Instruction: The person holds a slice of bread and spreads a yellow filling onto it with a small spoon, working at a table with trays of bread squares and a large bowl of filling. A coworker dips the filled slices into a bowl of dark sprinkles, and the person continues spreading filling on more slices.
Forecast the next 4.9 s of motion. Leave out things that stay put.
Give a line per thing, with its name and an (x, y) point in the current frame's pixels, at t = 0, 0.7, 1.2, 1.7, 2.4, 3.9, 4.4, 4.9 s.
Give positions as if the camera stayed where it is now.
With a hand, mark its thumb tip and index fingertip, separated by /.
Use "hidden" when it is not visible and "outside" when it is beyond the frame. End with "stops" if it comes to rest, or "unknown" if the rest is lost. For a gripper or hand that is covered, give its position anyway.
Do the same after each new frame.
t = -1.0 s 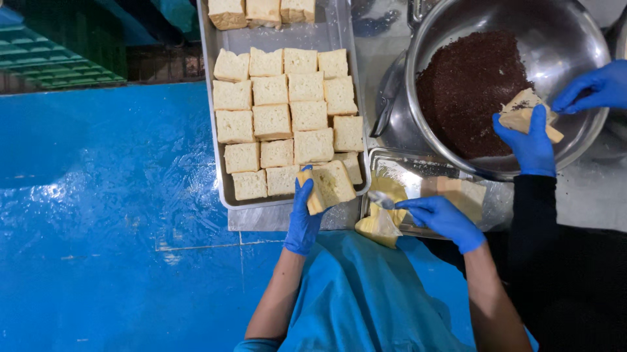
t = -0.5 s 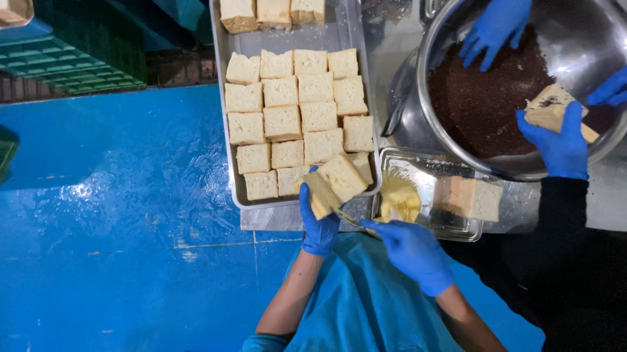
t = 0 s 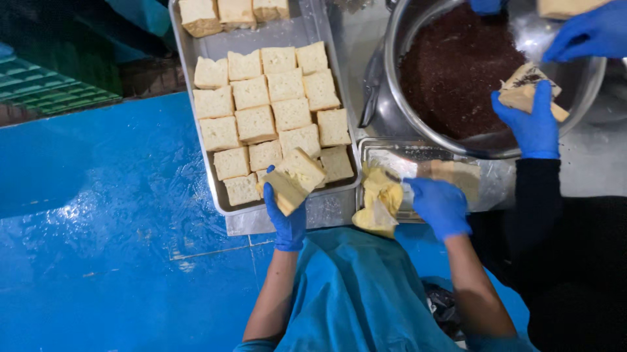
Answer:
small metal spoon: (394, 178) (374, 203) (318, 201) (329, 190) (330, 180) (495, 180) (478, 207) (416, 187)
split square of bread: (293, 181) (307, 182) (314, 179) (313, 181) (314, 180) (466, 177) (479, 181) (479, 181)
split square of bread: (300, 140) (300, 140) (300, 140) (300, 140) (300, 140) (300, 140) (307, 140) (306, 163)
left hand: (269, 188)/(274, 169) (281, 189)/(280, 167) (281, 190)/(286, 164) (281, 192)/(287, 167) (280, 188)/(290, 165) (477, 180)/(452, 147) (336, 149)/(306, 125) (307, 169)/(308, 159)
right hand: (412, 196)/(401, 185) (392, 198)/(384, 197) (357, 213)/(344, 203) (348, 213)/(337, 205) (359, 205)/(341, 190) (480, 187)/(489, 179) (480, 212)/(476, 201) (381, 207)/(388, 188)

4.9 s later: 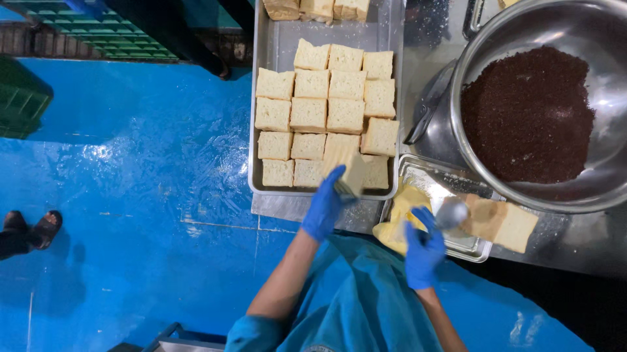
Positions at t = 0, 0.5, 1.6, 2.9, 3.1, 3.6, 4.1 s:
small metal spoon: (448, 217) (389, 174) hidden (380, 194) (386, 212) (431, 200) (413, 192)
split square of bread: (343, 164) (359, 196) (330, 211) (363, 197) (364, 198) (349, 187) (344, 191)
left hand: (344, 170)/(346, 161) (365, 214)/(348, 172) (316, 209)/(319, 194) (357, 196)/(348, 174) (358, 196)/(351, 175) (332, 187)/(335, 170) (317, 188)/(331, 175)
right hand: (407, 226)/(419, 211) (377, 213)/(385, 189) (442, 198)/(428, 195) (417, 225)/(394, 201) (416, 227)/(391, 206) (454, 220)/(440, 206) (436, 203)/(420, 195)

